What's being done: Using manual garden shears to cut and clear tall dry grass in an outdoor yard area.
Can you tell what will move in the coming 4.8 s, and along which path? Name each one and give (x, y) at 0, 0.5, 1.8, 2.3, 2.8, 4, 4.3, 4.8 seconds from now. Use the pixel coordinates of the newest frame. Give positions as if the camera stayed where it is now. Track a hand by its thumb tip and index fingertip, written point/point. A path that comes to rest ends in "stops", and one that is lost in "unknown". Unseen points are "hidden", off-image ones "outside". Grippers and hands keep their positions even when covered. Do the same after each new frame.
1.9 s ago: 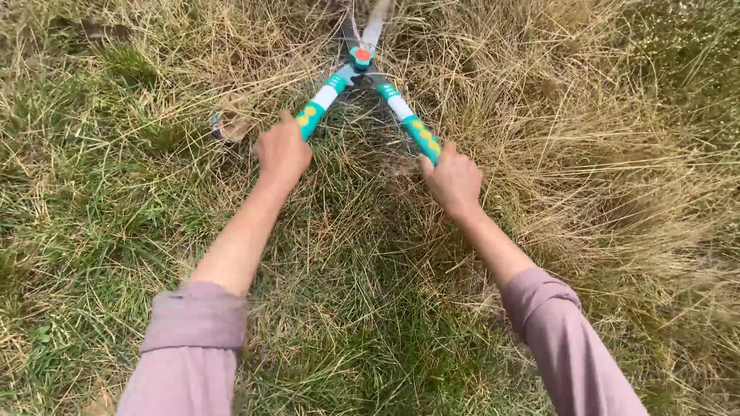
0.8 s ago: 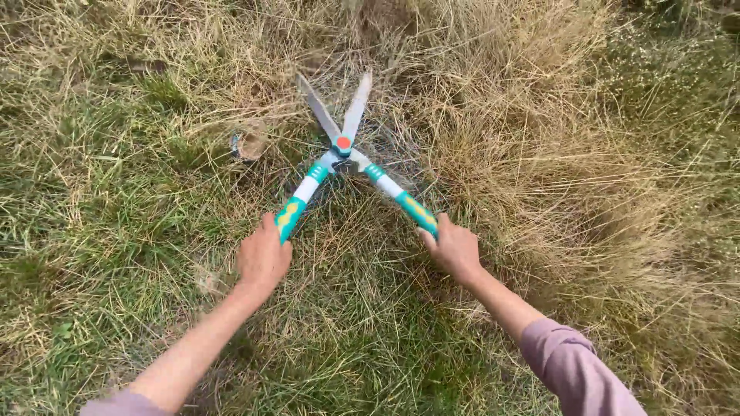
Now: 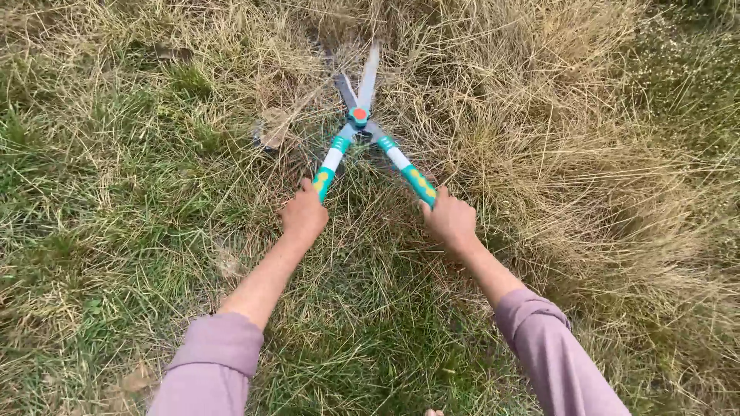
teal and white garden shears: (360, 119) (356, 128) (326, 121) (335, 121) (351, 142) (392, 127) (394, 138) (381, 151)
left hand: (319, 213)/(306, 188) (331, 216)/(317, 197) (304, 212)/(289, 195) (313, 212)/(298, 196) (290, 223)/(279, 201) (335, 203)/(326, 175) (342, 220)/(332, 195) (313, 238)/(306, 220)
right hand: (419, 206)/(438, 204) (394, 221)/(413, 219) (365, 218)/(381, 214) (376, 218)/(392, 215) (419, 240)/(427, 223) (433, 222)/(444, 215) (428, 235)/(440, 228) (434, 246)/(447, 240)

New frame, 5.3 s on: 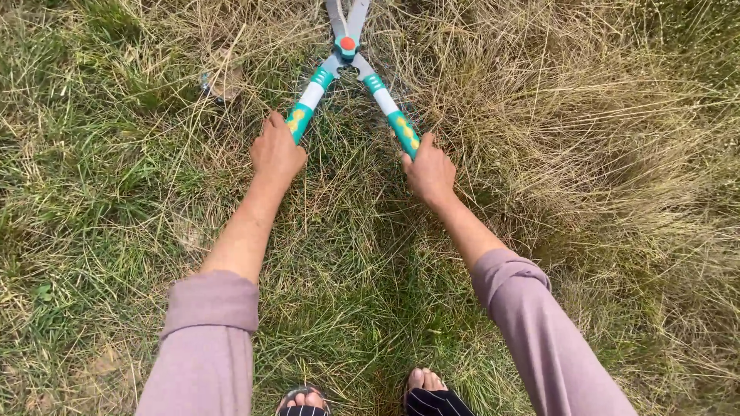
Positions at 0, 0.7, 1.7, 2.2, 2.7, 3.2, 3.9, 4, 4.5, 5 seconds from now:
left hand: (294, 150)/(275, 121) (297, 161)/(276, 136) (323, 158)/(307, 149) (307, 155)/(292, 141) (308, 165)/(291, 148) (292, 160)/(277, 155) (324, 168)/(305, 161) (304, 168)/(284, 152) (286, 165)/(260, 148) (308, 170)/(291, 159)
right hand: (405, 153)/(420, 147) (419, 163)/(438, 165) (396, 158)/(417, 161) (385, 160)/(408, 164) (391, 177)/(417, 177) (413, 160)/(437, 165) (399, 167)/(422, 170) (410, 165)/(436, 168) (429, 160)/(458, 162) (409, 161)/(430, 172)

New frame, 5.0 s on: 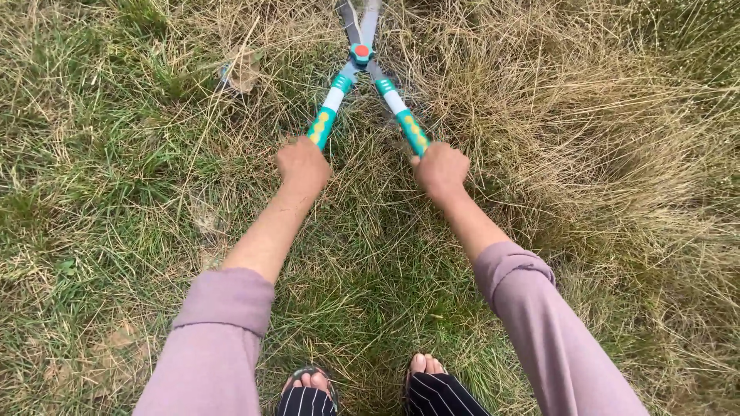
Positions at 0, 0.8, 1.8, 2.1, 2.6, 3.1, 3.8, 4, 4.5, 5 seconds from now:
left hand: (318, 162)/(301, 151) (316, 151)/(304, 145) (315, 164)/(302, 153) (316, 152)/(302, 153) (324, 163)/(311, 154) (289, 155)/(276, 142) (309, 156)/(298, 147) (273, 149)/(261, 131) (301, 161)/(291, 146) (296, 168)/(287, 149)
right hand: (414, 154)/(434, 165) (410, 159)/(431, 165) (411, 170)/(435, 174) (394, 174)/(416, 179) (416, 161)/(436, 169) (432, 163)/(450, 170) (392, 166)/(416, 174) (426, 157)/(447, 164) (421, 159)/(442, 168) (426, 171)/(450, 173)

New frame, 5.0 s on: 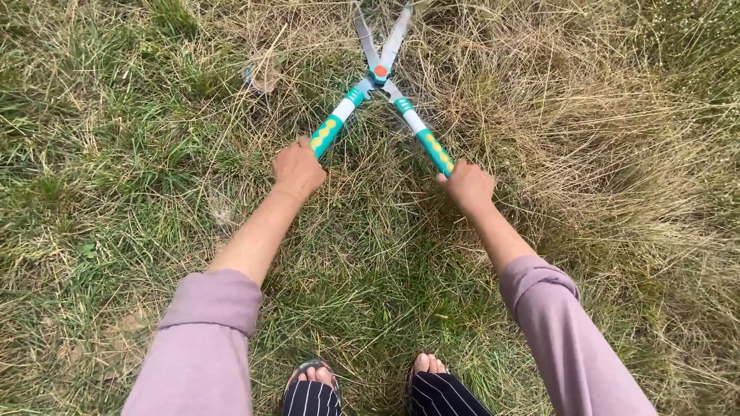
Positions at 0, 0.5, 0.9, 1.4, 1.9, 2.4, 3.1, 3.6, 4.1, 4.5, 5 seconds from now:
teal and white garden shears: (379, 76) (369, 49) (380, 50) (378, 63) (377, 61) (376, 66) stops
left hand: (311, 168)/(303, 149) (271, 119)/(273, 86) (321, 147)/(308, 127) (322, 162)/(310, 142) (327, 164)/(315, 143) (328, 165)/(314, 148) (305, 162)/(292, 141) (308, 161)/(296, 144) (311, 156)/(298, 140) (317, 160)/(307, 148) (314, 160)/(302, 146)
right hand: (436, 176)/(459, 179) (406, 162)/(430, 171) (434, 151)/(457, 153) (417, 170)/(440, 173) (411, 166)/(440, 175) (408, 172)/(430, 182) (447, 167)/(460, 171) (439, 166)/(459, 173) (438, 163)/(461, 170) (422, 166)/(445, 174) (426, 165)/(451, 175)

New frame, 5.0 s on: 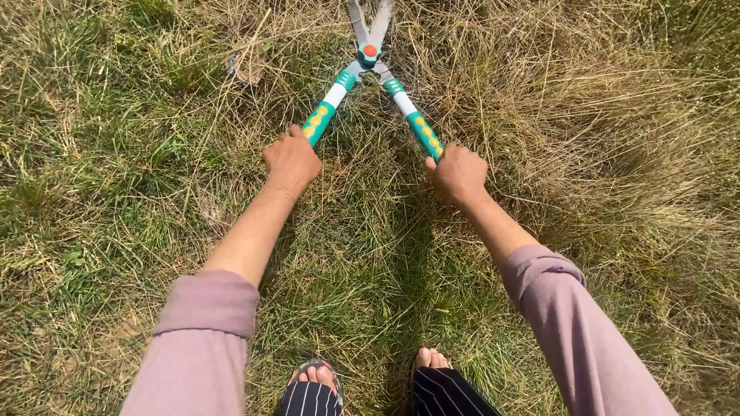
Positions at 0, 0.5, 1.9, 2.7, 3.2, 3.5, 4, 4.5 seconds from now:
teal and white garden shears: (369, 55) (371, 60) (527, 116) outside outside outside outside (365, 34)
left hand: (306, 155)/(293, 140) (328, 162)/(306, 134) (440, 191)/(438, 167) (361, 75)/(358, 47) (339, 48)/(335, 20) (284, 32)/(281, 3) (308, 85)/(301, 59) (338, 139)/(319, 115)
right hand: (424, 157)/(449, 166) (410, 168)/(427, 145) (497, 232)/(508, 229) (502, 119)/(512, 105) (472, 82)/(480, 69) (461, 74)/(468, 61) (432, 107)/(442, 92) (385, 146)/(403, 134)

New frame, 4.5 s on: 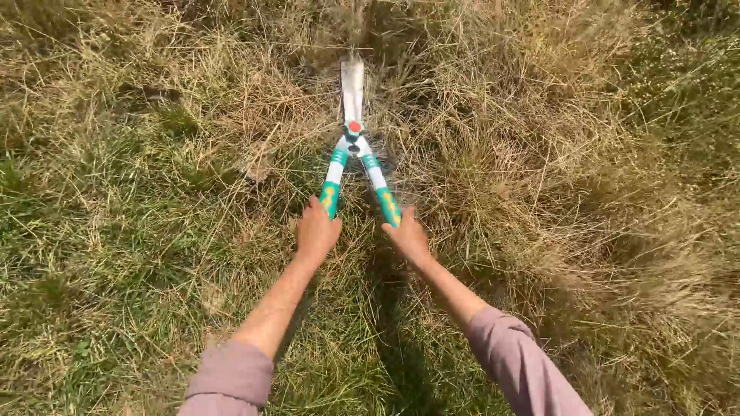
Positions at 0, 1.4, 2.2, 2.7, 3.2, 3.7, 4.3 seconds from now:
teal and white garden shears: (354, 132) (359, 152) (362, 154) (360, 148) (357, 149) (358, 156) (361, 155)
left hand: (333, 223)/(315, 201) (317, 247)/(302, 230) (308, 247)/(299, 231) (327, 239)/(312, 230) (328, 245)/(317, 238) (298, 239)/(292, 235) (322, 252)/(312, 244)
right hand: (377, 228)/(395, 214) (412, 250)/(434, 254) (431, 236)/(445, 245) (399, 244)/(420, 251) (401, 243)/(422, 251) (419, 244)/(443, 249) (427, 251)/(435, 256)

